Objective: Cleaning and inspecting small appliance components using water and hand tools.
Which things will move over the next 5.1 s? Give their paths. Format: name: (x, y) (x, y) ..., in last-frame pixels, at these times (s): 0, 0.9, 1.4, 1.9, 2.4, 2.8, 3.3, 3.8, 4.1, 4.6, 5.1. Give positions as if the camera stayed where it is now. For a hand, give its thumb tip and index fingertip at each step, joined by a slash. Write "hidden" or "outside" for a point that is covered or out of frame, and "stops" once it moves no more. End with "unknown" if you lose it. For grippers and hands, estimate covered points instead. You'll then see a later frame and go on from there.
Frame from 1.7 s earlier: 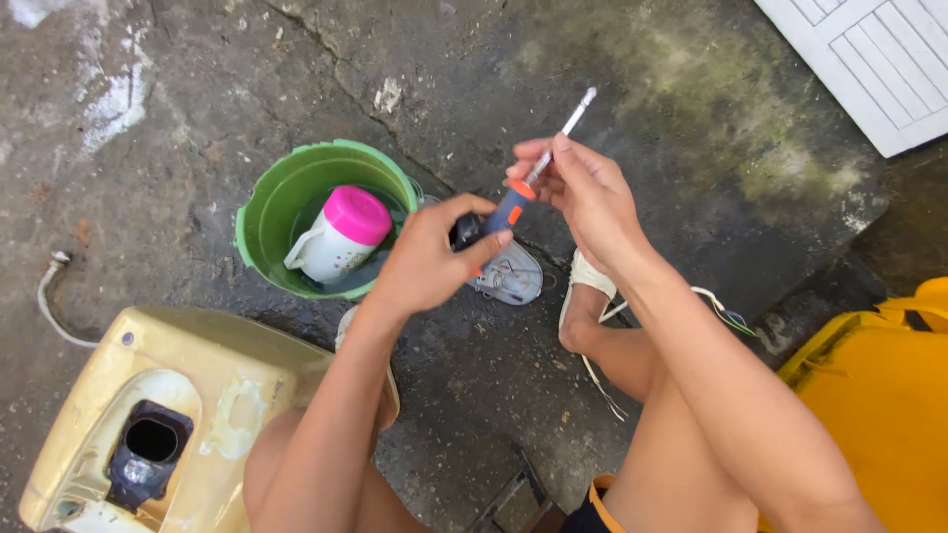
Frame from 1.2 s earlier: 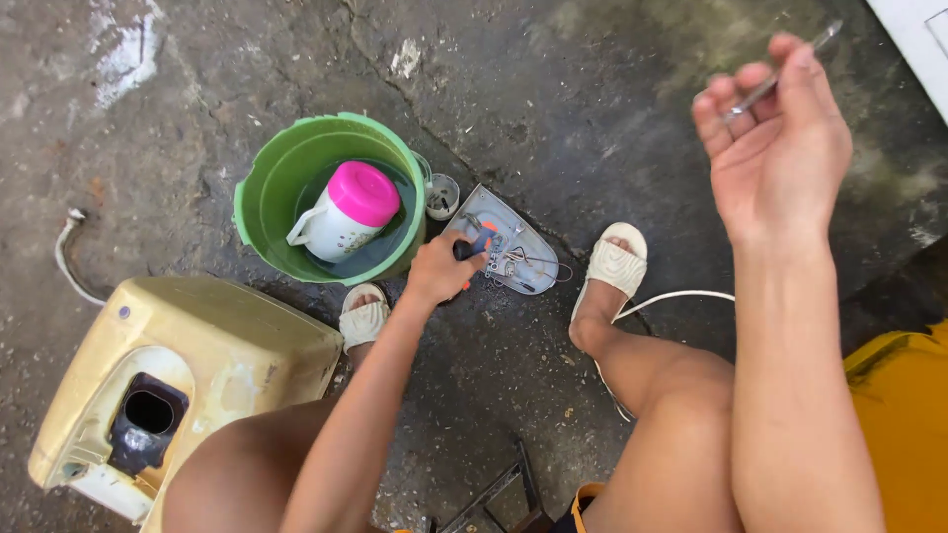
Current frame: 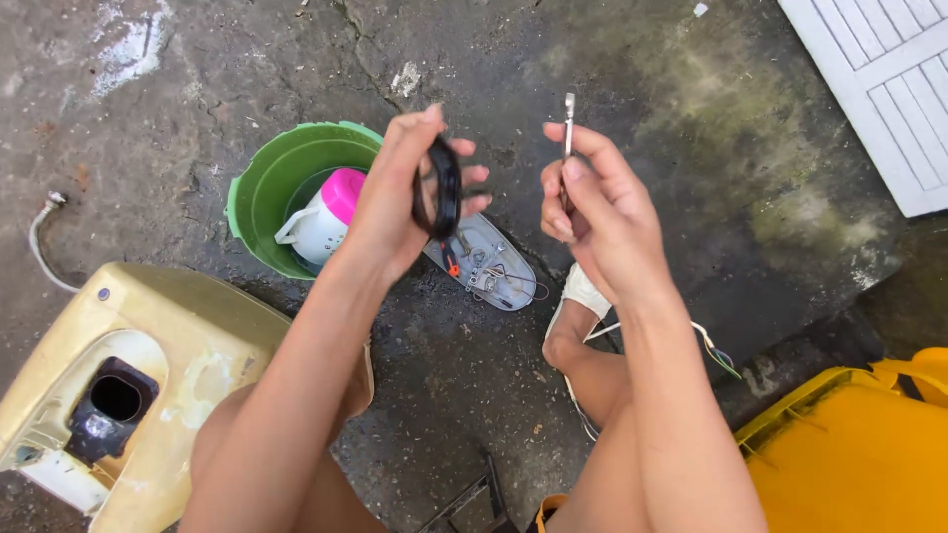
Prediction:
metal screwdriver shaft: (567, 155) (530, 192) (480, 189) (451, 210) (453, 206) (460, 197) (456, 202) (457, 199) (467, 186) (466, 187) (476, 185)
black plastic ring part: (438, 188) (436, 203) (417, 201) (410, 191) (404, 183) (406, 182) (403, 181) (409, 186) (424, 195) (429, 177) (457, 185)
left hand: (427, 115)/(435, 126) (428, 144)/(442, 148) (391, 137)/(419, 148) (388, 135)/(407, 143) (411, 139)/(404, 142) (423, 140)/(408, 141) (433, 143)/(404, 142) (441, 150)/(410, 151) (445, 165)/(426, 159) (433, 157)/(400, 182) (452, 176)/(457, 163)
right hand: (569, 169)/(553, 132) (518, 204)/(501, 191) (494, 194)/(466, 193) (460, 229)/(438, 180) (463, 227)/(446, 177) (469, 215)/(451, 180) (465, 221)/(455, 167) (467, 219)/(458, 170) (475, 204)/(468, 173) (473, 207)/(465, 151) (482, 205)/(473, 148)

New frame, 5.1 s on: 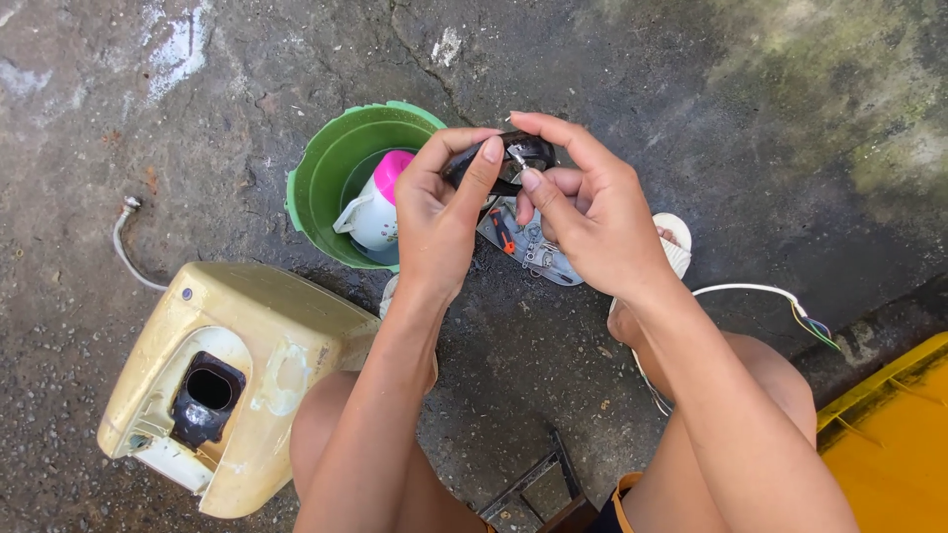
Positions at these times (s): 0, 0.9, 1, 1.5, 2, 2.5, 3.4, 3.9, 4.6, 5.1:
metal screwdriver shaft: (521, 161) (540, 124) (537, 118) (521, 149) (515, 146) (508, 136) (519, 137) (524, 130) (525, 135) (519, 142)
left hand: (496, 153)/(499, 139) (523, 163)/(530, 156) (517, 164)/(524, 145) (495, 156)/(500, 137) (492, 143)/(499, 124) (496, 148)/(499, 125) (495, 151)/(500, 129) (508, 159)/(511, 137) (497, 159)/(487, 150) (495, 169)/(469, 121)
right hand: (528, 184)/(517, 121) (511, 157)/(506, 100) (514, 153)/(505, 102) (522, 172)/(508, 102) (518, 171)/(506, 102) (509, 157)/(499, 97) (519, 161)/(503, 88) (520, 146)/(501, 104) (522, 156)/(512, 79) (528, 166)/(502, 94)

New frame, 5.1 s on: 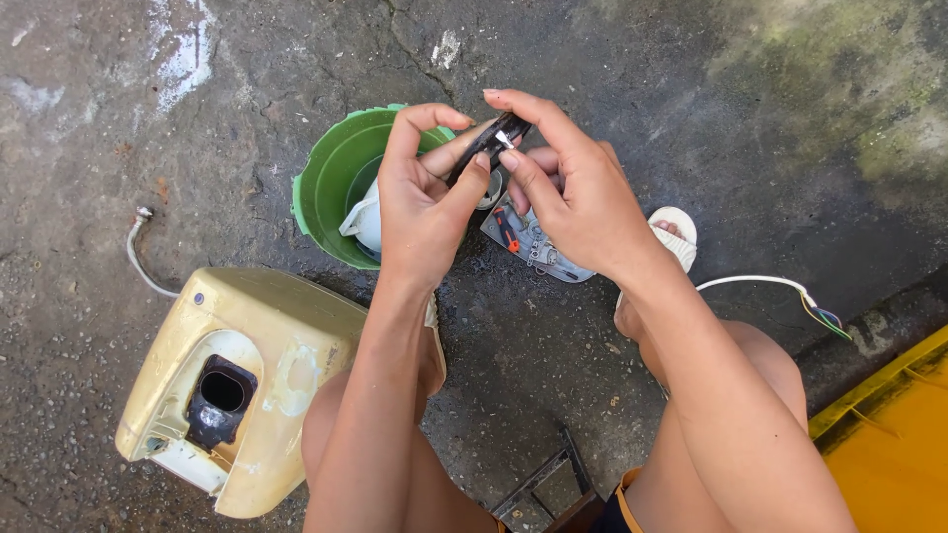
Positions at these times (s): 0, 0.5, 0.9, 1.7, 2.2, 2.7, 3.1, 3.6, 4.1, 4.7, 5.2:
left hand: (484, 169)/(457, 123) (490, 158)/(476, 122) (495, 165)/(485, 127) (493, 160)/(460, 113) (490, 160)/(464, 134) (481, 160)/(448, 120) (477, 162)/(445, 122) (475, 163)/(441, 134) (472, 165)/(444, 136) (475, 169)/(444, 152) (490, 179)/(466, 165)
right hand: (516, 165)/(488, 96) (505, 162)/(485, 113) (506, 149)/(490, 108) (512, 161)/(489, 88) (503, 161)/(486, 106) (500, 163)/(485, 85) (502, 170)/(477, 92) (505, 169)/(477, 109) (495, 161)/(472, 106) (498, 164)/(475, 110) (517, 134)/(482, 119)

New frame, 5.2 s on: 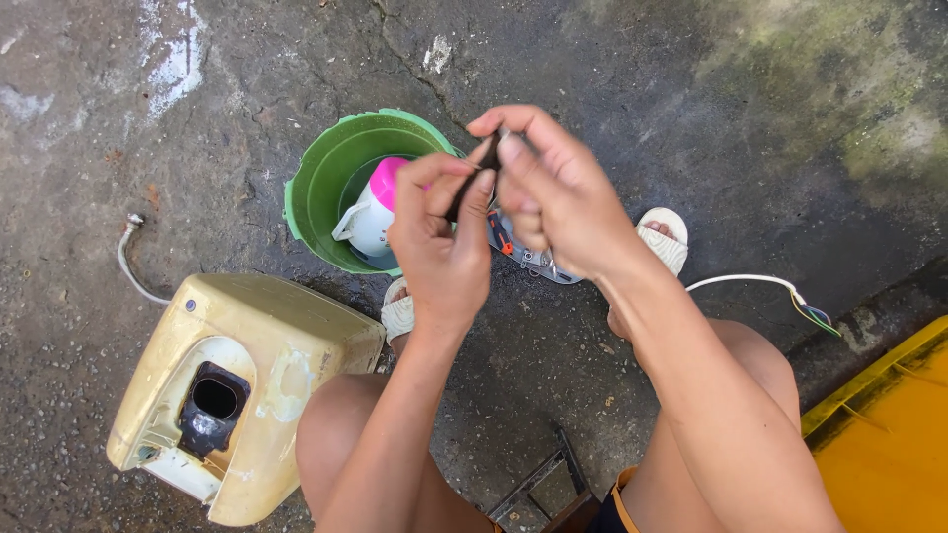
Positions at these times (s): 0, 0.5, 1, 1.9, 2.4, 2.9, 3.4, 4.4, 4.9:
metal screwdriver shaft: (504, 135) (507, 141) (499, 160) (489, 181) (492, 168) (493, 161) (493, 153) hidden hidden
black plastic ring part: (476, 173) (471, 156) (500, 160) (478, 175) (484, 174) (481, 174) (486, 164) stops
left hand: (486, 183)/(462, 170) (474, 172)/(442, 151) (484, 181)/(479, 147) (478, 192)/(485, 156) (481, 183)/(490, 150) (479, 179)/(491, 148) (483, 176)/(494, 146) stops
right hand: (512, 140)/(477, 125) (510, 150)/(485, 95) (502, 178)/(474, 130) (502, 198)/(470, 139) (504, 175)/(477, 139) (499, 164)/(475, 130) (499, 153)/(471, 125) (495, 158)/(473, 129) (507, 154)/(477, 125)

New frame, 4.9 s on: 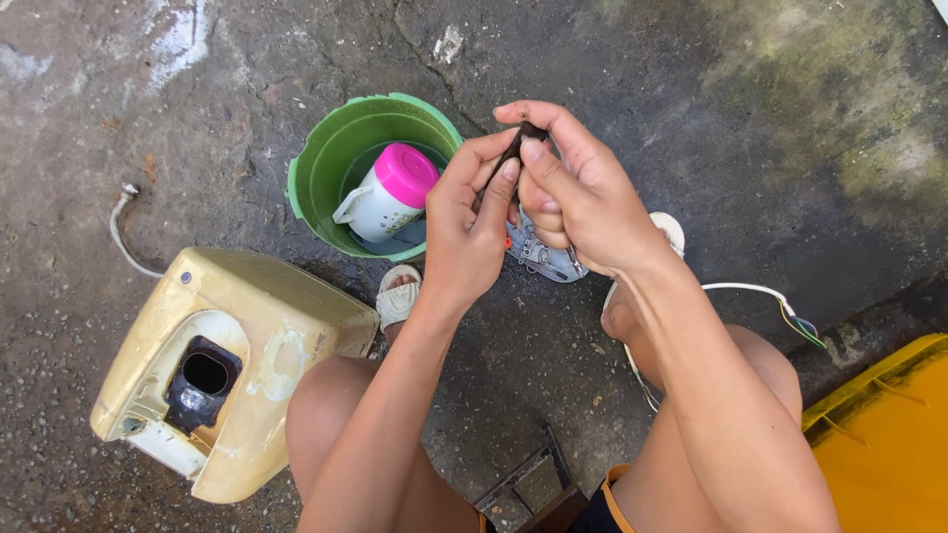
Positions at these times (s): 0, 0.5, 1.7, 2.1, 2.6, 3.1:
metal screwdriver shaft: hidden hidden (562, 271) (575, 265) (593, 257) (579, 212)
left hand: (513, 171)/(523, 138) (513, 178)/(520, 142) (507, 180)/(517, 142) (512, 180)/(517, 147) (489, 162)/(493, 135) (491, 157)/(495, 137)
right hand: (533, 145)/(503, 114) (522, 159)/(506, 121) (542, 140)/(511, 119) (520, 157)/(499, 120) (579, 126)/(538, 87) (567, 143)/(538, 107)

